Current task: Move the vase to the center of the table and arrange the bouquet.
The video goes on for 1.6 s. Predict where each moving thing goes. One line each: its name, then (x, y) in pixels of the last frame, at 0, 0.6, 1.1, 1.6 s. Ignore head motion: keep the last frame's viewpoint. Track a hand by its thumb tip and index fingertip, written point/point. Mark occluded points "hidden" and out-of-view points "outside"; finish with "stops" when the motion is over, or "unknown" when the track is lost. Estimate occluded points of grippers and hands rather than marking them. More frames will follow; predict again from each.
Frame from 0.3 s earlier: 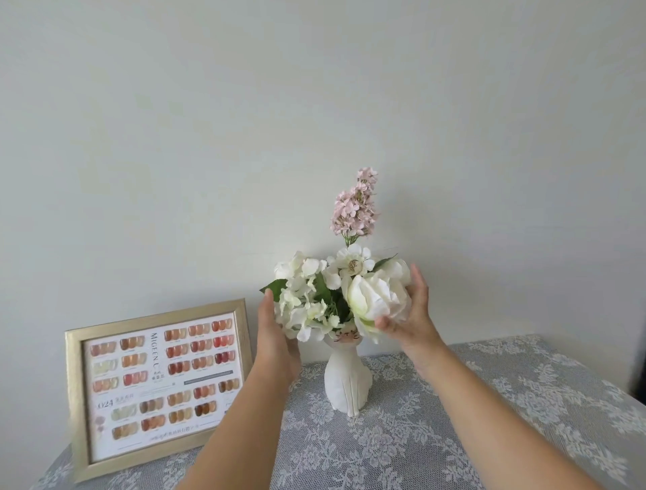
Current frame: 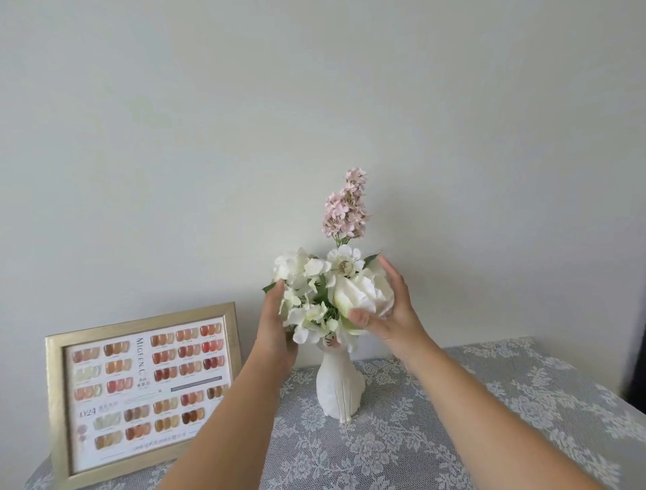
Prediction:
left hand: (286, 281)/(305, 278) (298, 279)/(284, 270) (251, 289)/(270, 285) (328, 394)/(324, 359)
right hand: (348, 315)/(374, 257) (343, 314)/(355, 254) (404, 289)/(405, 253) (345, 402)/(348, 359)

